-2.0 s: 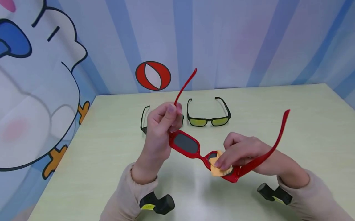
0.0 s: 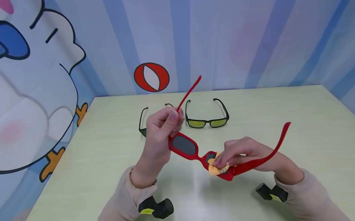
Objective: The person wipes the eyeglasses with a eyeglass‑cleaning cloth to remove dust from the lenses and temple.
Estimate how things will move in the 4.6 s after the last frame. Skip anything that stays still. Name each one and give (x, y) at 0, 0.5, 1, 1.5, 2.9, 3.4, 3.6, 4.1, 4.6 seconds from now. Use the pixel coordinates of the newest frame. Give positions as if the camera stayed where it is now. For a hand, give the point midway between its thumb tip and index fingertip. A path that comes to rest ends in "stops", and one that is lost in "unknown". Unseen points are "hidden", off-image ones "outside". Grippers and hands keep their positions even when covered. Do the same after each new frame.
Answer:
red sunglasses: (201, 159) (208, 161) (203, 159) (198, 156) (201, 139) (210, 141) (211, 141) (213, 142) (212, 145)
orange cleaning cloth: (217, 166) (219, 163) (230, 174) (236, 167) (226, 134) (233, 132) (234, 132) (239, 130) (238, 132)
left hand: (179, 116) (187, 118) (181, 113) (180, 113) (187, 116) (201, 124) (203, 125) stops
right hand: (220, 161) (220, 156) (228, 165) (230, 153) (223, 125) (230, 121) (232, 121) (242, 114) (240, 111)

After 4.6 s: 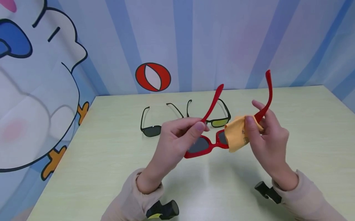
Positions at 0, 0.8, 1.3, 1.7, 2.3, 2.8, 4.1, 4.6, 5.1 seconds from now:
red sunglasses: (214, 145) (213, 147) (215, 146) (216, 148) (217, 149) (207, 150) (210, 163) (222, 184) (229, 189)
orange cleaning cloth: (240, 132) (238, 136) (244, 134) (245, 132) (247, 133) (253, 129) (291, 124) (259, 124) (220, 120)
left hand: (205, 126) (208, 129) (210, 131) (211, 133) (212, 133) (208, 131) (211, 135) (201, 131) (203, 128)
right hand: (242, 111) (242, 109) (247, 108) (255, 106) (262, 104) (258, 105) (291, 101) (262, 103) (226, 101)

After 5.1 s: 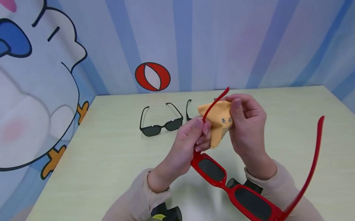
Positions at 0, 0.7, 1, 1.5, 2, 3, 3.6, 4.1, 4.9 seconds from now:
red sunglasses: (227, 188) (217, 165) (222, 167) (222, 176) (227, 171) (228, 176) (245, 163) (249, 170) (260, 183)
orange cleaning cloth: (218, 120) (198, 125) (199, 130) (200, 137) (201, 135) (205, 130) (223, 115) (232, 110) (251, 98)
left hand: (202, 128) (187, 110) (189, 113) (197, 113) (199, 112) (199, 109) (211, 124) (217, 126) (226, 139)
right hand: (225, 101) (197, 117) (194, 126) (192, 127) (194, 127) (200, 121) (217, 109) (225, 105) (241, 96)

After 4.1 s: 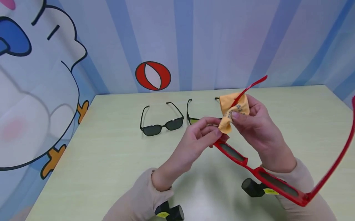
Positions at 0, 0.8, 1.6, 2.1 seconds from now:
red sunglasses: (251, 170) (262, 183) (253, 178) (241, 153)
orange cleaning cloth: (233, 110) (253, 98) (272, 84) (274, 83)
left hand: (218, 126) (227, 139) (222, 137) (207, 121)
right hand: (227, 105) (243, 96) (266, 86) (274, 82)

